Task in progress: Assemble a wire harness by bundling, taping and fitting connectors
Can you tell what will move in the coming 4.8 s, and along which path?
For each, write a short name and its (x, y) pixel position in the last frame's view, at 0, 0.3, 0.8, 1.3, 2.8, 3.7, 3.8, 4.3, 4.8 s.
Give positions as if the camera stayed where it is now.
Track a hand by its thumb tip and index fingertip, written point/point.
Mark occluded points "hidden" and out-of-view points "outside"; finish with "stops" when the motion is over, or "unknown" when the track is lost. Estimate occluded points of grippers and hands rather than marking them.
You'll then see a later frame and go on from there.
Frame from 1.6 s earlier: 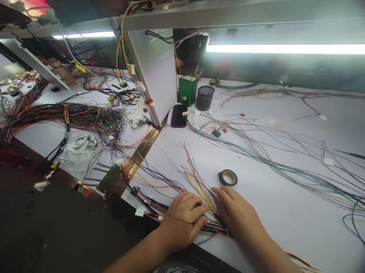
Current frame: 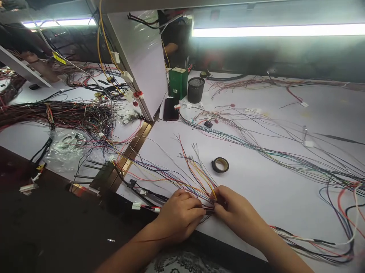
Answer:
left hand: (201, 217)/(207, 214) (197, 212)/(206, 208) (202, 204)/(205, 206) (198, 198)/(201, 197) (202, 213)/(204, 225) (207, 196)/(208, 197) (207, 197)/(208, 198) (190, 183)/(183, 183) (194, 190)/(194, 191)
right hand: (220, 204)/(217, 206) (218, 201)/(215, 204) (217, 203)/(212, 203) (217, 210)/(213, 210) (216, 194)/(219, 201) (217, 206)/(215, 206) (216, 206)/(213, 206) (208, 201)/(202, 206) (199, 183)/(186, 174)

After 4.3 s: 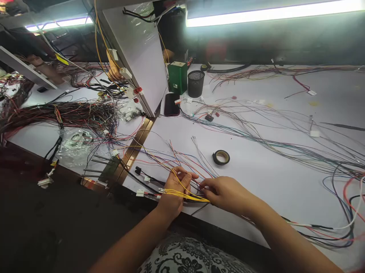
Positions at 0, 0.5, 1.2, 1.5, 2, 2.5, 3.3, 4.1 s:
left hand: (190, 174)/(184, 174) (193, 180)/(194, 181) (187, 183)/(182, 158) (188, 180)/(191, 158) (179, 160)/(178, 143) (159, 158)/(165, 149) (199, 184)/(193, 176) (197, 171)/(197, 179)
right hand: (208, 191)/(203, 196) (199, 175)/(187, 166) (197, 177)/(193, 181) (208, 177)/(204, 175) (205, 179)/(200, 179) (212, 173)/(202, 172) unknown

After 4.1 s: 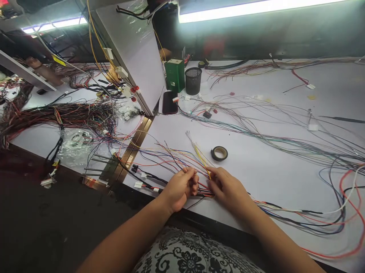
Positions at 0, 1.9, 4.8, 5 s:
multicolored wire harness: (204, 190) hidden (206, 192) (193, 189)
right hand: (212, 182)/(204, 170) (140, 243)/(125, 209) (184, 238)/(186, 237) (204, 193)/(198, 193)

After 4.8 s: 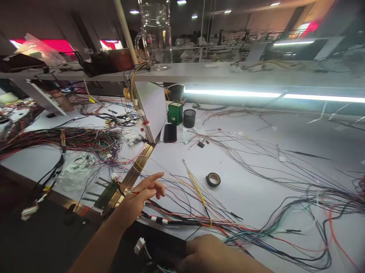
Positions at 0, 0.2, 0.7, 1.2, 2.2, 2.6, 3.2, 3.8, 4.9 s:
multicolored wire harness: (205, 220) (194, 214) (206, 205) (202, 203) (202, 203) (225, 226) (238, 227) (239, 229) (211, 221)
thin wire bundle with black and red connectors: (234, 147) (234, 147) (236, 143) (226, 149) (231, 150) (237, 152) stops
left hand: (154, 190)/(163, 176) (163, 182)/(169, 173) (189, 158)/(193, 154) (197, 160)/(198, 151) (193, 154)/(193, 147) (240, 197)/(240, 193) (250, 222)/(247, 226) (248, 234)/(246, 238) (177, 150)/(180, 153)
right hand: (185, 272)/(187, 272) (204, 216)/(199, 217) (212, 148)/(212, 139) (214, 161)/(209, 155) (233, 158)/(227, 155) (275, 234)/(262, 228) (306, 239)/(292, 232) (308, 224)/(295, 213) (235, 262)/(226, 251)

